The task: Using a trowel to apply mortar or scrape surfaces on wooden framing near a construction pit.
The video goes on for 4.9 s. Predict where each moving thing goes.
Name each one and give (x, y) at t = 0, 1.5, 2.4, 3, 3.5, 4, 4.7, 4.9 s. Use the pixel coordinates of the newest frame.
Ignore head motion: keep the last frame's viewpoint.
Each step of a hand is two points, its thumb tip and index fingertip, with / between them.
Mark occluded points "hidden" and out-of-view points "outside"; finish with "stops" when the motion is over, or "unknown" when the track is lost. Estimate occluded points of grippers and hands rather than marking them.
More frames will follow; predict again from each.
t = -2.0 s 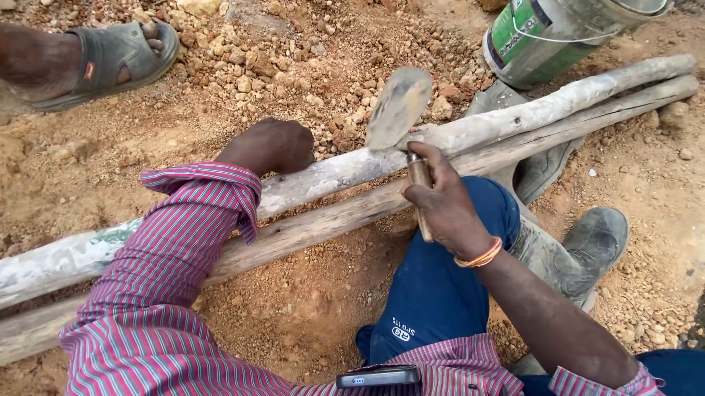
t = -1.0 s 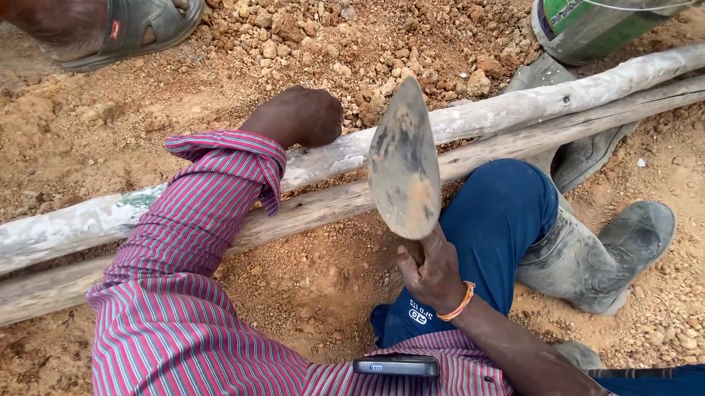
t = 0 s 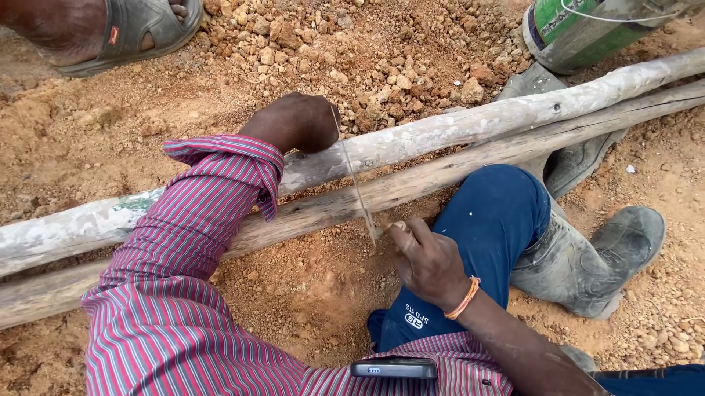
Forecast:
metal trowel with wooden handle: (361, 204) (346, 209) (347, 215) (415, 151) (443, 137) (644, 110) (478, 182) (470, 184)
left hand: (319, 134)/(326, 139) (326, 135)/(320, 139) (328, 131)/(318, 140) (326, 130)/(318, 140) (324, 129)/(316, 140) (321, 129)/(313, 142) stops
right hand: (400, 249)/(390, 221) (401, 238)/(390, 226) (402, 238)/(390, 222) (417, 217)/(425, 185) (431, 211)/(444, 170) (575, 210)/(588, 185) (496, 256)/(510, 227) (492, 255)/(509, 224)

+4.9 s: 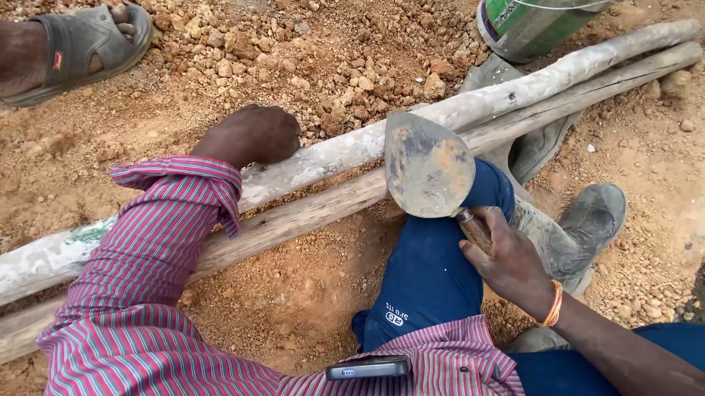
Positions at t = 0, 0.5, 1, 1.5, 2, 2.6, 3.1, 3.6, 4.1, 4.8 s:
metal trowel with wooden handle: (435, 178) (436, 151) (433, 154) (426, 164) (426, 167) (424, 179) (425, 176) (420, 178) stops
right hand: (462, 245)/(476, 213) (453, 223)/(470, 190) (455, 224)/(470, 189) (456, 230)/(469, 197) (454, 229)/(469, 196) (447, 248)/(457, 214) (450, 245)/(453, 209) (454, 242)/(451, 207) stops

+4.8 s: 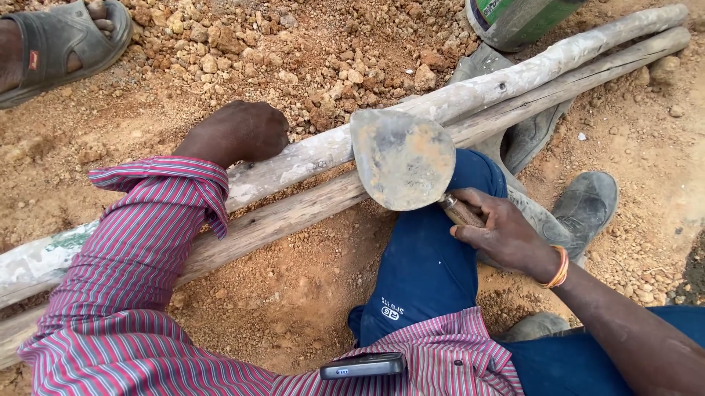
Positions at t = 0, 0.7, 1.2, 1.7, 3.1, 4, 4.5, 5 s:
metal trowel with wooden handle: (411, 172) (622, 66) (624, 49) (598, 66) (604, 54) (591, 99) (608, 107) (596, 108)
left hand: (280, 136)/(266, 150) (287, 130)/(270, 138) (285, 128)/(272, 135) stops
right hand: (452, 233)/(449, 198) (604, 176)/(639, 122) (608, 143)/(628, 106) (605, 128)/(619, 102) (617, 114)/(625, 87) (549, 167)/(551, 136) (547, 161)/(547, 148) (543, 157)/(541, 152)

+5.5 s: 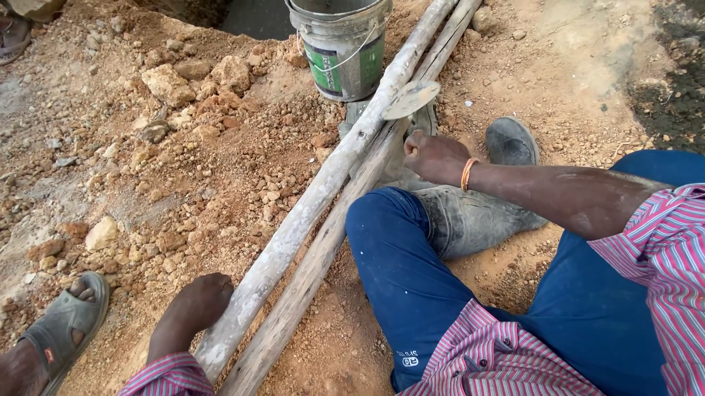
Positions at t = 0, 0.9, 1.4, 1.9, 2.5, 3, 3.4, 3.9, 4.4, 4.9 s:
metal trowel with wooden handle: (412, 106) (393, 124) (510, 136) (509, 141) (543, 143) (543, 91) (555, 122) (548, 126) (546, 107) (528, 131)
left hand: (229, 284)/(227, 295) (232, 291)/(230, 305) (229, 293)/(230, 300) (234, 297)/(234, 299) (232, 302)/(234, 309) stops
right hand: (410, 163)/(413, 161) (427, 146)/(422, 140) (549, 88)/(543, 88) (538, 90)/(544, 90) (566, 101)/(560, 105) (545, 100)/(553, 98) (560, 73)/(570, 75) (543, 115)/(548, 115) (548, 105)/(558, 99) (533, 106)/(531, 108)

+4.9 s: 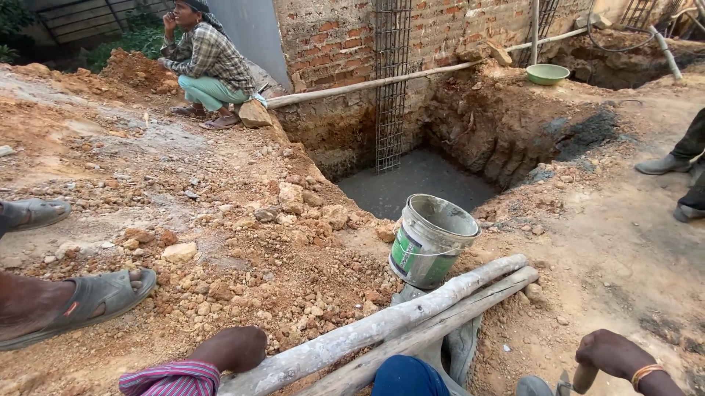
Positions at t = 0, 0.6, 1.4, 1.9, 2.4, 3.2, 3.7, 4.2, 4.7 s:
metal trowel with wooden handle: (573, 383) (564, 383) (578, 369) (575, 369) (569, 361) (561, 364) (559, 366) (544, 369) (573, 343)
left hand: (255, 351)/(249, 359) (256, 350)/(251, 358) (244, 337)/(234, 341) (247, 339)/(236, 343) stops
right hand: (584, 363)/(580, 363) (599, 352)/(600, 355) (602, 362)/(617, 353) (593, 374)/(624, 379) (595, 328)/(604, 331) (578, 356)/(581, 338) (577, 361)/(584, 339) (572, 350)/(579, 343) (608, 324)/(604, 322)

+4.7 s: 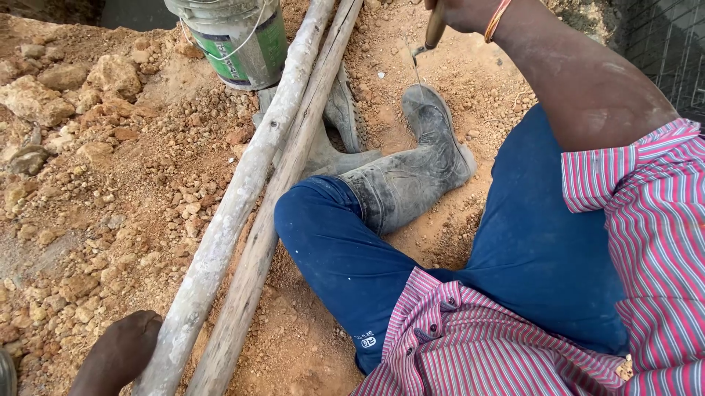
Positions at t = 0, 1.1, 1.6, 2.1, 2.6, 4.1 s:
metal trowel with wooden handle: (420, 57) (422, 61) (454, 67) (446, 67) (461, 71) (451, 63)
left hand: (158, 318)/(157, 330) (159, 317)/(158, 332) (158, 317)/(158, 328) (158, 315)/(157, 328) (150, 316)/(148, 319) (162, 303)/(162, 307)
right hand: (437, 7)/(434, 7) (451, 18)/(458, 10) (459, 53)/(469, 35) (460, 61)/(453, 38) (467, 63)/(471, 53) (494, 66)/(487, 55)

